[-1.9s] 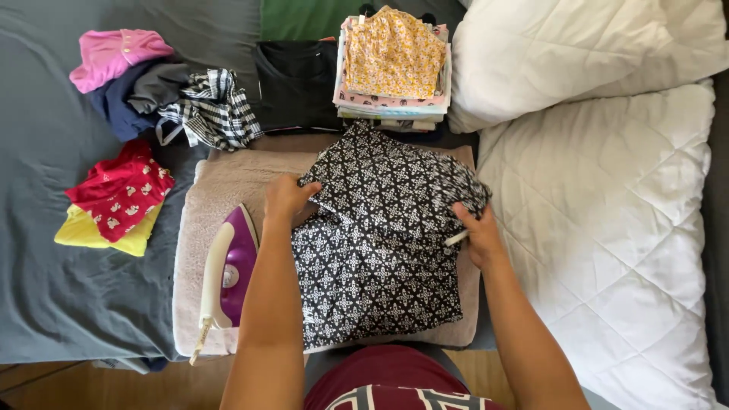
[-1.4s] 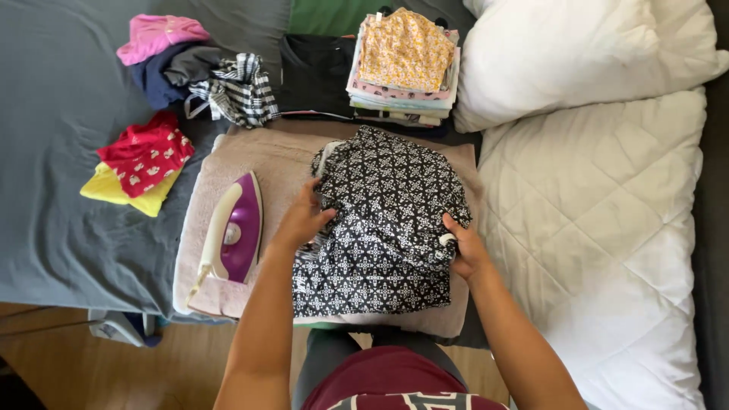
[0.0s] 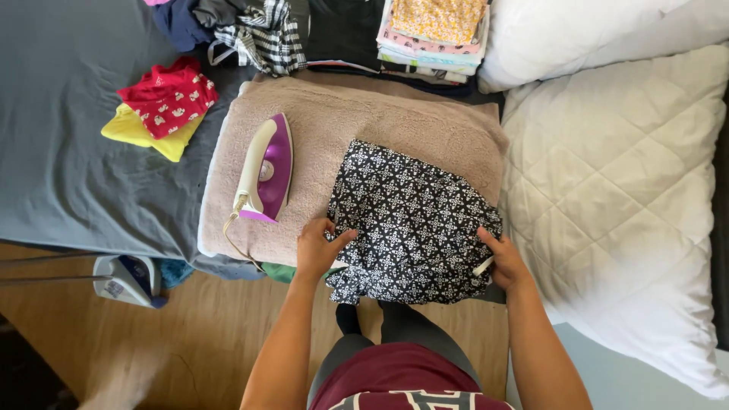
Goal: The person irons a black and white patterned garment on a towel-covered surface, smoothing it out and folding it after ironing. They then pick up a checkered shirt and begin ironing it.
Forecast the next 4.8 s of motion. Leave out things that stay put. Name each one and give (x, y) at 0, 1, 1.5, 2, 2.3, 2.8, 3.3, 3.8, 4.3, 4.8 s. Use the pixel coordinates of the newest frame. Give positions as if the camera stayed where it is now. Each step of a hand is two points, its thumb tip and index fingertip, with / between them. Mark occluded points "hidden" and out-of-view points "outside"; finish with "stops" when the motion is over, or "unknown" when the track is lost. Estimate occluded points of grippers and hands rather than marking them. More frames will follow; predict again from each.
black and white patterned shorts: (408, 225) (405, 227) (414, 231) (543, 201) (451, 153) (419, 160) (427, 170) stops
purple and white iron: (265, 170) (265, 170) (265, 170) (265, 170) (265, 170) (265, 170) (265, 170) (264, 183) (333, 206) (339, 206)
left hand: (356, 236)/(331, 236) (329, 216)/(317, 224) (362, 168)/(350, 166) (409, 221)/(399, 171) (343, 212)/(338, 211) (310, 218)/(306, 222) (355, 206)/(344, 172) (277, 169)/(264, 132) (355, 188)/(362, 173) (355, 192)/(347, 169)
right hand: (477, 229)/(476, 229) (476, 223)/(486, 226) (488, 235)/(496, 239) (699, 161)/(711, 150) (489, 55)/(510, 40) (390, 246)/(362, 222) (412, 251)/(396, 229) (441, 224)/(449, 222) (439, 229)/(449, 200) (431, 244)/(444, 207)

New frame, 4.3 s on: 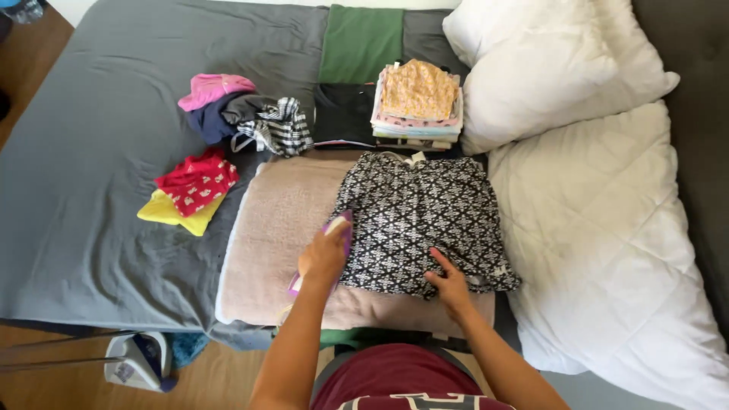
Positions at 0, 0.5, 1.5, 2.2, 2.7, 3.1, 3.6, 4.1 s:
black and white patterned shorts: (419, 222) (419, 222) (419, 222) (419, 222) (419, 222) (419, 222) (401, 211) (411, 236)
purple and white iron: (325, 253) (332, 253) (360, 271) (380, 274) (313, 242) (284, 225) (284, 233) (284, 233)
left hand: (345, 238)/(350, 225) (345, 242)/(337, 222) (376, 276)/(385, 258) (408, 282)/(409, 259) (330, 227)/(310, 214) (314, 212)/(299, 189) (332, 251)/(343, 240) (350, 297)/(355, 270)
right hand: (424, 276)/(431, 249) (419, 292)/(428, 256) (423, 302)/(436, 255) (418, 293)/(433, 249) (419, 294)/(435, 248) (446, 273)/(426, 265) (450, 249)/(418, 242) (417, 288)/(408, 273)

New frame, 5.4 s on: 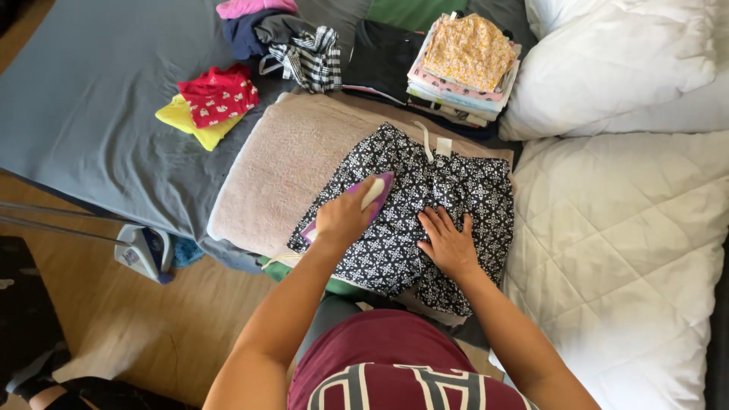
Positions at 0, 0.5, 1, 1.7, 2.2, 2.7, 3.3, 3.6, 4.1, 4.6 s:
black and white patterned shorts: (410, 214) (410, 214) (410, 214) (410, 214) (410, 214) (410, 214) (404, 219) (407, 223) (415, 212) (416, 253)
purple and white iron: (351, 208) (346, 213) (359, 226) (327, 191) (342, 197) (314, 176) (288, 162) stops
left hand: (377, 204)/(375, 178) (365, 206)/(367, 186) (384, 223)/(385, 199) (347, 189)/(347, 165) (363, 191)/(365, 167) (331, 170)/(327, 148) (368, 133)/(358, 121) (373, 149)/(367, 140) (404, 152)/(396, 140) (423, 250)/(419, 217)
right hand: (420, 242)/(421, 213) (417, 245)/(423, 225) (406, 224)/(413, 193) (395, 223)/(402, 208) (390, 230)/(392, 190) (409, 170)/(410, 160) (467, 177)/(496, 162) (473, 180)/(487, 178) (467, 176)/(480, 185) (437, 248)/(430, 240)

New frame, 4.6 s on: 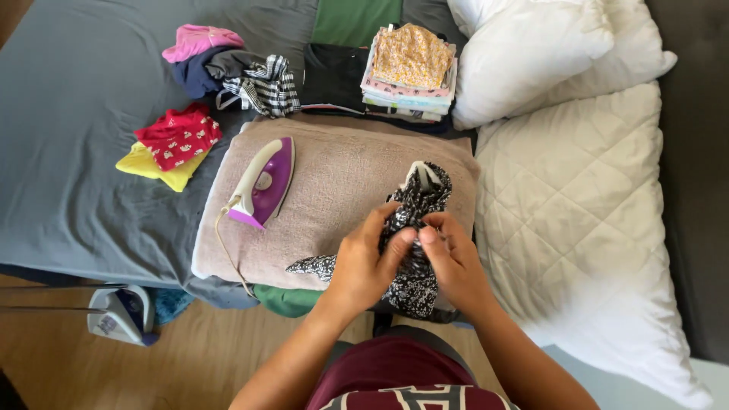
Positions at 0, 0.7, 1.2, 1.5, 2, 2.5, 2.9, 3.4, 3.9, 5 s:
black and white patterned shorts: (408, 241) (352, 379) (342, 349) (351, 362) (320, 399) (287, 406) (294, 380) outside (299, 395) (403, 252)
left hand: (413, 235)/(403, 207) outside (254, 309)/(255, 294) (280, 303)/(269, 290) (326, 371)/(317, 344) (312, 385)/(311, 346) (312, 382)/(306, 358) (315, 399)/(299, 393) (321, 398)/(303, 385) (300, 219)/(305, 211)
right hand: (425, 232)/(417, 228) (424, 323)/(455, 300) (431, 311)/(448, 299) (428, 312)/(447, 310) (347, 361)/(366, 370) (332, 386)/(333, 353) (310, 398)/(304, 333) (329, 377)/(335, 361) (341, 378)/(353, 366) (541, 235)/(541, 209)

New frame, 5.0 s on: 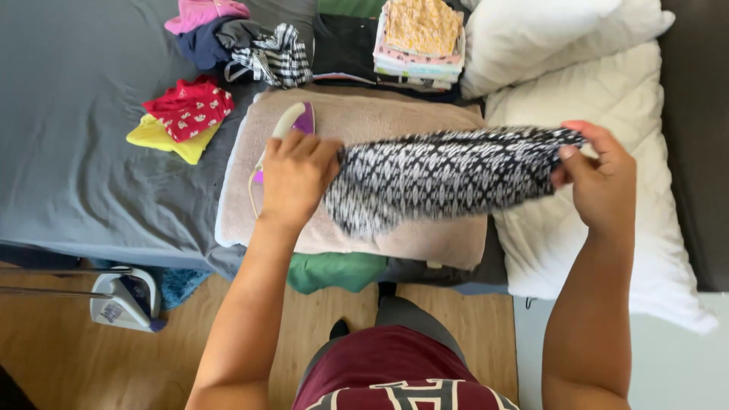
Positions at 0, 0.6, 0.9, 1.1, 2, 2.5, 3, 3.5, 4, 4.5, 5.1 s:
black and white patterned shorts: (439, 177) (396, 157) (396, 166) (396, 171) (388, 167) (390, 177) (399, 177) stops
purple and white iron: (285, 139) (285, 139) (285, 139) (285, 139) (285, 139) (323, 119) (336, 163) (399, 167) (343, 146) (405, 166) (300, 165)
left hand: (331, 153)/(336, 144) (324, 208)/(332, 199) (337, 130)/(340, 128) (331, 121)/(341, 106) (305, 110)/(288, 85) (328, 112)/(312, 92) (346, 151)/(338, 139) (415, 177)/(418, 160) (349, 139)/(333, 126) (425, 180)/(418, 155) (309, 164)/(295, 149)
right hand: (566, 155)/(566, 129) (489, 205)/(475, 196) (476, 152)/(485, 166) (466, 149)/(481, 172) (416, 161)/(426, 139) (457, 173)/(470, 186) (457, 178)/(472, 183) (469, 168)/(481, 182) (476, 170)/(477, 184) (454, 173)/(470, 181) (470, 155)/(477, 167)

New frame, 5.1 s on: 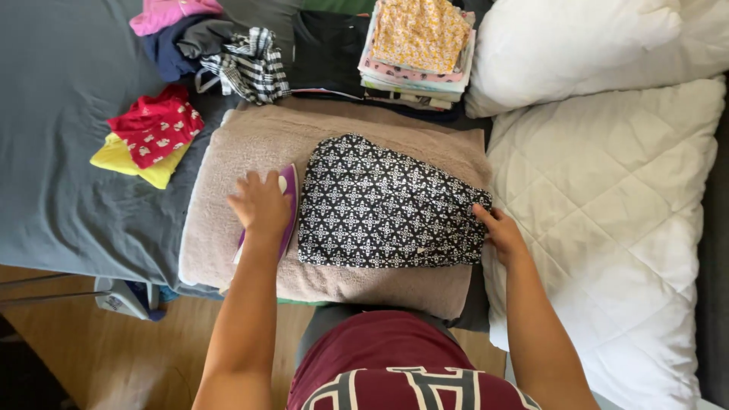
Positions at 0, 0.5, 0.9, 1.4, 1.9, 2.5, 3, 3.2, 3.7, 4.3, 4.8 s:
black and white patterned shorts: (385, 207) (402, 225) (429, 155) (389, 196) (396, 209) stops
purple and white iron: (269, 216) (267, 225) (267, 225) (267, 225) (272, 229) (360, 223) (333, 180) (365, 212) (282, 204) (334, 185) (377, 184)
left hand: (289, 199)/(274, 182) (343, 164)/(362, 156) (312, 142)/(329, 128) (295, 207)/(300, 195) (279, 216)/(265, 186) (371, 209)/(367, 181) (352, 174)/(345, 145) (393, 207)/(393, 181) (296, 183)/(280, 164) (355, 179)/(349, 159) (415, 150)/(410, 129)
right hand: (469, 202)/(481, 208) (477, 234)/(483, 210) (533, 197)/(540, 173) (463, 224)/(480, 222) (455, 220)/(476, 223) (458, 222)/(476, 222) (465, 199)/(481, 213) (462, 203)/(480, 216) (464, 207)/(473, 212) (464, 210)/(473, 214) (455, 216)/(467, 217)

